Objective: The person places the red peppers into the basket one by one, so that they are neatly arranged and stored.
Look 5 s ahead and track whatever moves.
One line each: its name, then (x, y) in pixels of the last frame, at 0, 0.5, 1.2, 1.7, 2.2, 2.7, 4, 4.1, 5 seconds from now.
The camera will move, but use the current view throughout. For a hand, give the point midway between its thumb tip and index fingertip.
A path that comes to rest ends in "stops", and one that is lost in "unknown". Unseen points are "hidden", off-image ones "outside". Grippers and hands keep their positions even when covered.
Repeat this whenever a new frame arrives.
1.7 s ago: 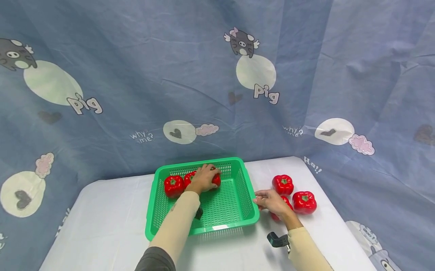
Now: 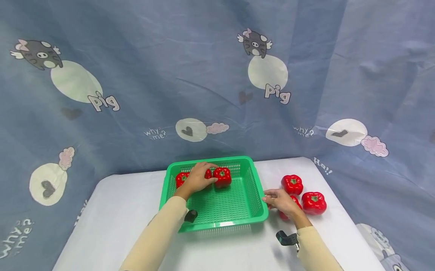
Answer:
left hand: (211, 173) (193, 171) (173, 180) (156, 188) (154, 197) (156, 201) (160, 198) stops
right hand: (255, 196) (255, 196) (256, 196) (255, 197) (255, 196) (255, 197) (255, 196) (256, 196) (290, 187)

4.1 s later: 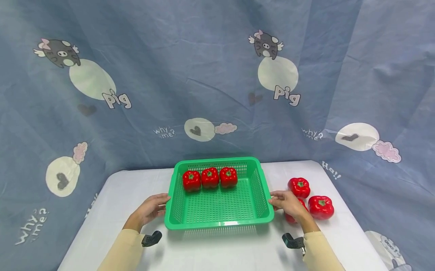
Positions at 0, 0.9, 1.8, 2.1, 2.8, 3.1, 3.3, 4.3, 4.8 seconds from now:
red bell pepper: (321, 207) (321, 207) (321, 207) (320, 207) (320, 207) (321, 208) (322, 209) (328, 204) (325, 196)
right hand: (262, 197) (297, 190) (310, 199) (310, 202) (309, 204) (310, 203) (312, 205) (321, 199) (316, 193)

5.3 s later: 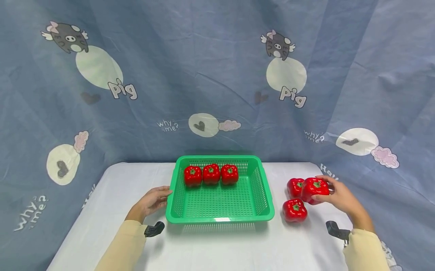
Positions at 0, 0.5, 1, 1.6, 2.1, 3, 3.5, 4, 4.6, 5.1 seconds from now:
red bell pepper: (315, 190) (302, 183) (288, 178) (269, 175) (260, 174) (242, 179) (229, 180) (222, 181) (210, 185) (205, 188)
right hand: (307, 187) (295, 179) (281, 174) (263, 170) (253, 170) (234, 176) (222, 178) (213, 180) (202, 183) (197, 186)

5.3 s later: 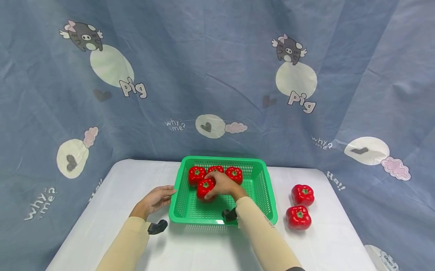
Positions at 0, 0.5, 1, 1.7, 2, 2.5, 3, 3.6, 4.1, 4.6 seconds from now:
red bell pepper: (206, 190) (200, 192) (197, 194) (193, 197) (193, 199) stops
right hand: (199, 187) (192, 191) (189, 193) (185, 195) (185, 197) (184, 198) (190, 195) (209, 191) (227, 189) (245, 191)

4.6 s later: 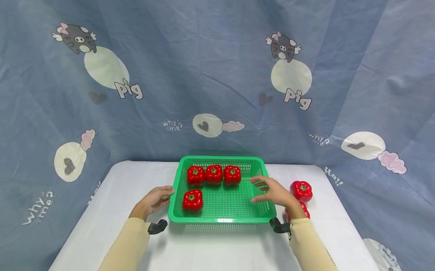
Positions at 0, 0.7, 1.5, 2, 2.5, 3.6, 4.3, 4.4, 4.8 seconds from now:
red bell pepper: (298, 213) (298, 213) (298, 213) (297, 213) (298, 213) (297, 207) (290, 196) (288, 195) (283, 190)
right hand: (243, 189) (267, 193) (279, 202) (283, 209) (288, 211) (289, 203) (281, 192) (279, 191) (273, 186)

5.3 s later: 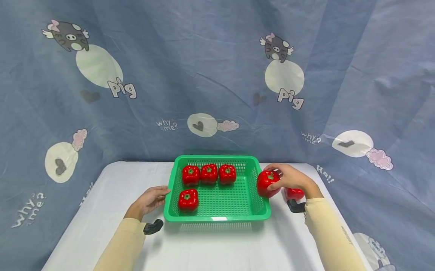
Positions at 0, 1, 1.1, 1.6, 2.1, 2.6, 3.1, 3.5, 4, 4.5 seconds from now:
red bell pepper: (268, 184) (247, 183) (245, 183) (235, 185) (227, 186) (222, 188) (218, 191) (216, 193) (213, 195) (212, 196)
right hand: (260, 180) (238, 179) (235, 179) (226, 181) (218, 184) (212, 186) (209, 188) (207, 190) (202, 192) (202, 193)

